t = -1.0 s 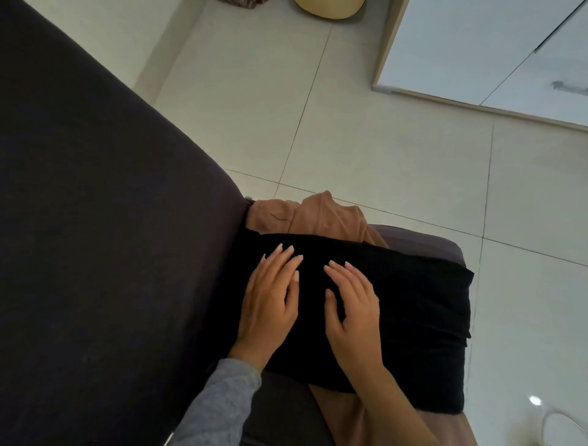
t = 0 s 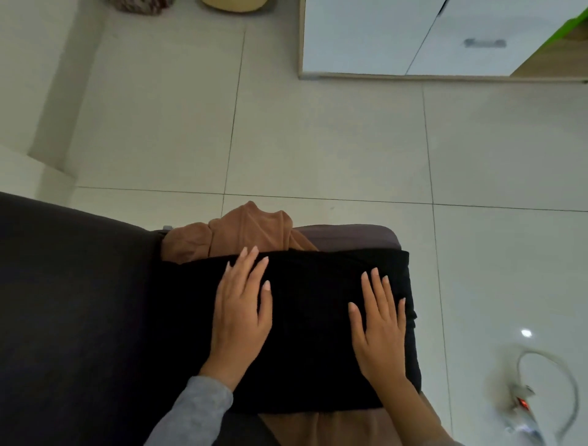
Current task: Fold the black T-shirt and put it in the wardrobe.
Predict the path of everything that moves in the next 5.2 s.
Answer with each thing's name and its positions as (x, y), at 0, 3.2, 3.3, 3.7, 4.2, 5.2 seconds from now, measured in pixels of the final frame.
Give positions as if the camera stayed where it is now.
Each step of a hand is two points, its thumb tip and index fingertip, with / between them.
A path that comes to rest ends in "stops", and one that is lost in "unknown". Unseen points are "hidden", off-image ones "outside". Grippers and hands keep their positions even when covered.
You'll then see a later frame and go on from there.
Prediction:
black T-shirt with white lettering: (299, 331) hidden (265, 301) (260, 322) (250, 332) (265, 329)

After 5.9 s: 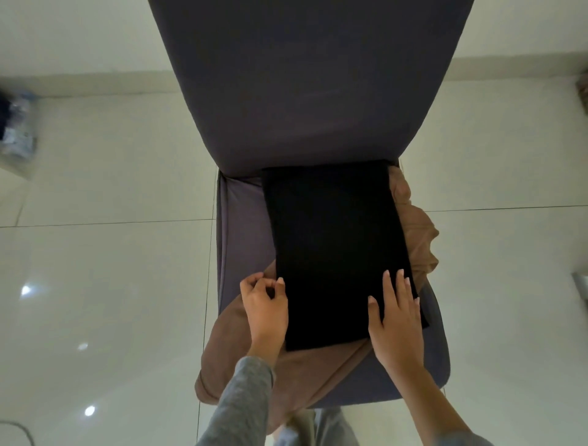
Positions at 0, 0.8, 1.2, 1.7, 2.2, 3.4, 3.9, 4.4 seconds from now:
black T-shirt with white lettering: (338, 253) (338, 253) (339, 251) (341, 245) (327, 204) hidden hidden hidden
left hand: (281, 279)/(283, 287) (307, 300)/(279, 273) (362, 357)/(368, 304) (398, 321)/(380, 276) (372, 195)/(371, 195) unknown
right hand: (372, 296)/(386, 269) (378, 305)/(408, 288) (410, 309)/(416, 312) (406, 295)/(430, 301) (414, 274)/(399, 271) unknown

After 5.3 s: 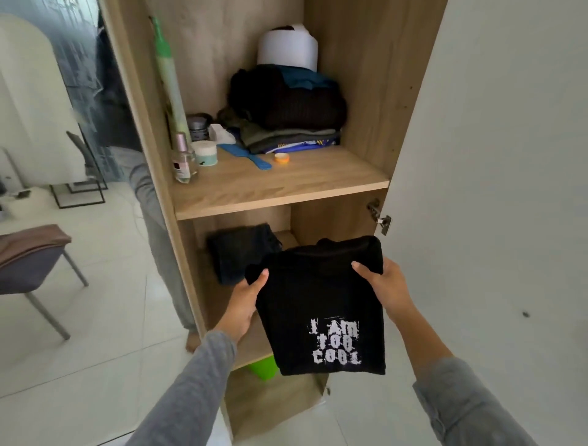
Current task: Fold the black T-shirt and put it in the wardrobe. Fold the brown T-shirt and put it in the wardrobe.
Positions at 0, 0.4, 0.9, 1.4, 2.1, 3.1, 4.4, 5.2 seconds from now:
black T-shirt with white lettering: (322, 305) (295, 274) (280, 308) (279, 313) (268, 314) (268, 314) hidden hidden
left hand: (269, 271)/(272, 272) (250, 263)/(248, 256) (259, 281)/(253, 277) (236, 324)/(226, 314) (252, 326)/(238, 315) (248, 310)/(237, 300) unknown
right hand: (352, 261)/(354, 256) (318, 259)/(317, 251) (322, 299)/(315, 298) (321, 321)/(326, 322) (284, 315)/(287, 302) (296, 296)/(296, 281) unknown

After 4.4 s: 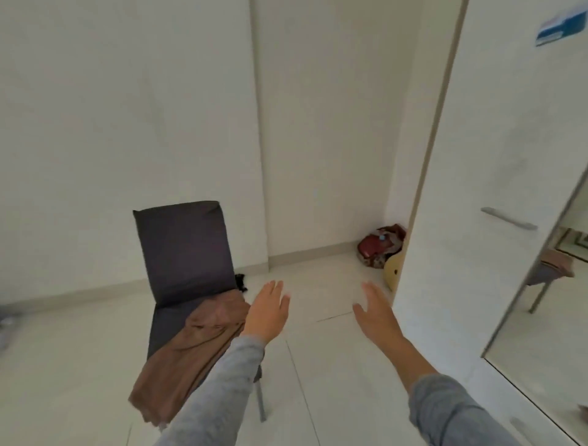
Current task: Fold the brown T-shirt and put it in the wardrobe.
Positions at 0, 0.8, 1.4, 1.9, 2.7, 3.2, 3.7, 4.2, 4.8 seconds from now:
brown T-shirt: (188, 349) (188, 349) (188, 349) (214, 342) (197, 286) (198, 218) (194, 215) (183, 232) (198, 228)
left hand: (286, 292)/(279, 278) (180, 285)/(175, 287) (218, 292)/(218, 291) (225, 304)/(224, 303) (190, 258)/(184, 258) (189, 209)/(195, 227) (197, 213)/(193, 216) (161, 200)/(151, 197) (180, 206)/(174, 210)
right hand: (355, 301)/(364, 280) (243, 270)/(248, 265) (244, 305)/(252, 308) (245, 310)/(245, 316) (229, 242)/(232, 244) (202, 167)/(202, 167) (222, 149)/(219, 147) (215, 205)/(221, 196) (218, 169)/(222, 171)

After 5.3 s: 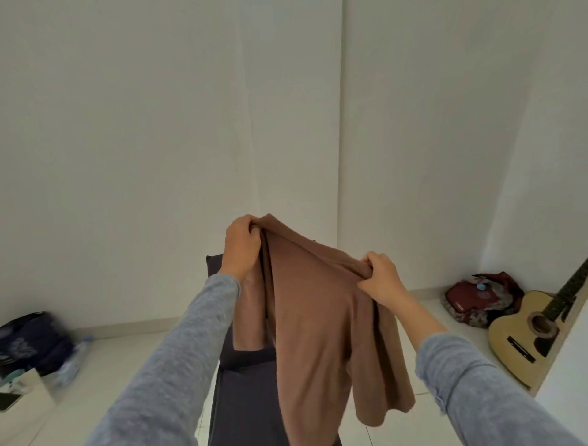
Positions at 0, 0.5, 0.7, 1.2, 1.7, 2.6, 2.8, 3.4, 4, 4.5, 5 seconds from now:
brown T-shirt: (317, 326) (278, 336) (266, 344) (226, 375) (144, 429) outside outside outside (266, 386) (272, 403) (276, 418)
left hand: (251, 227)/(260, 223) (202, 253)/(209, 256) (186, 265)/(192, 266) (170, 267)/(170, 268) (84, 304)/(74, 318) (55, 423)/(54, 435) outside (146, 411)/(149, 419) (209, 350)/(210, 355) (222, 372)/(211, 370) (258, 384)/(252, 377)
right hand: (361, 283)/(360, 270) (343, 272)/(334, 275) (326, 276)/(317, 269) (313, 290)/(305, 295) (256, 310)/(248, 313) outside outside (341, 398)/(335, 389) (322, 338)/(323, 346) (314, 358)/(315, 351) (309, 384)/(315, 377)

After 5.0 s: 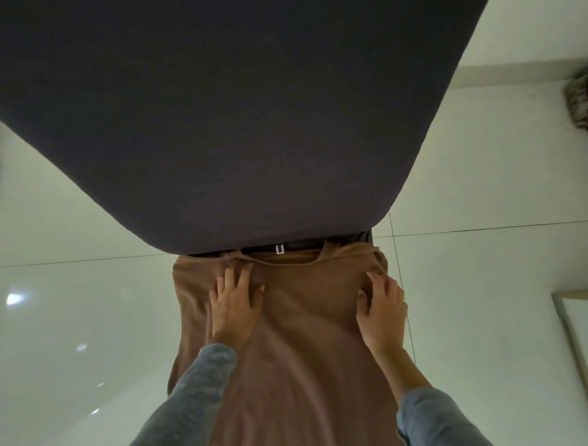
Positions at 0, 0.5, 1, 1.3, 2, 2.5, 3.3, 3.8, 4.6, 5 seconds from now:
brown T-shirt: (299, 354) (291, 342) (297, 347) (297, 347) (297, 347) (294, 342) (270, 357) (330, 381) (291, 386) (287, 380)
left hand: (261, 286)/(249, 268) (262, 291)/(250, 255) (249, 304)/(260, 265) (222, 317)/(238, 285) (196, 352)/(214, 313) (185, 301)/(193, 260) (150, 315)/(161, 313) (279, 280)/(301, 292) (205, 306)/(223, 296) (192, 314)/(203, 307)
right hand: (361, 291)/(370, 274) (310, 280)/(311, 255) (282, 294)/(298, 269) (243, 368)/(265, 354) outside outside outside outside outside outside

